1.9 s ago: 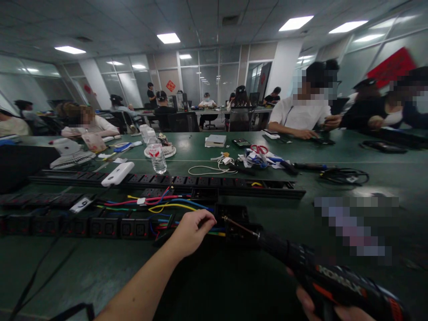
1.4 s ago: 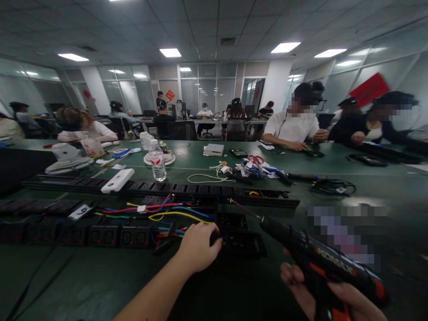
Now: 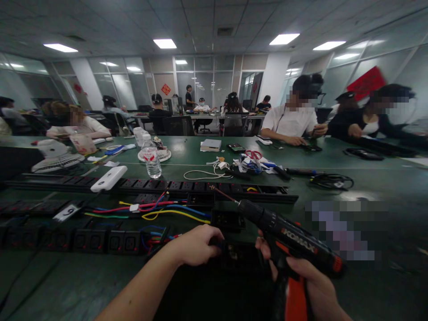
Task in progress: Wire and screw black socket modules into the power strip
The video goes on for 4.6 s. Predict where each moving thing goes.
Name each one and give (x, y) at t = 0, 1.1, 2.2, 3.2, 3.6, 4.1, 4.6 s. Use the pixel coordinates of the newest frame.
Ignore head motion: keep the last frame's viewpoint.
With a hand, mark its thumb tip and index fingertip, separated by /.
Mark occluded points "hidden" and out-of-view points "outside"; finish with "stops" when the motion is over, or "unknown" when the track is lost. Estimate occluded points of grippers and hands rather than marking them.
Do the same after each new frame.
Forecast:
black and orange cordless drill: (294, 241) (287, 240) (296, 252) (295, 252) (295, 254) (309, 261) (304, 266)
left hand: (215, 253)/(224, 247) (219, 258)/(226, 248) (220, 257)/(234, 246) (216, 257)/(235, 247) (217, 257)/(234, 245) (218, 256)/(233, 246) (217, 257)/(233, 243)
right hand: (284, 254)/(265, 235) (278, 253)/(263, 244) (287, 264)/(268, 242) (287, 268)/(269, 258) (289, 269)/(273, 266) (296, 274)/(277, 253) (292, 281)/(274, 263)

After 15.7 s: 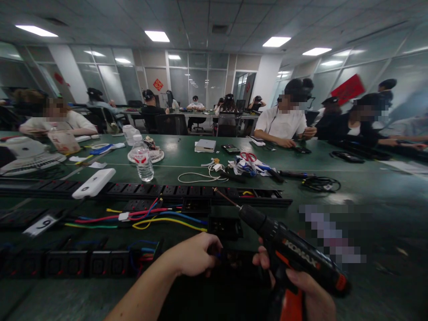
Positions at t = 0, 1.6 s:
left hand: (212, 265)/(222, 257) (216, 268)/(230, 253)
right hand: (287, 268)/(268, 250) (292, 275)/(266, 252)

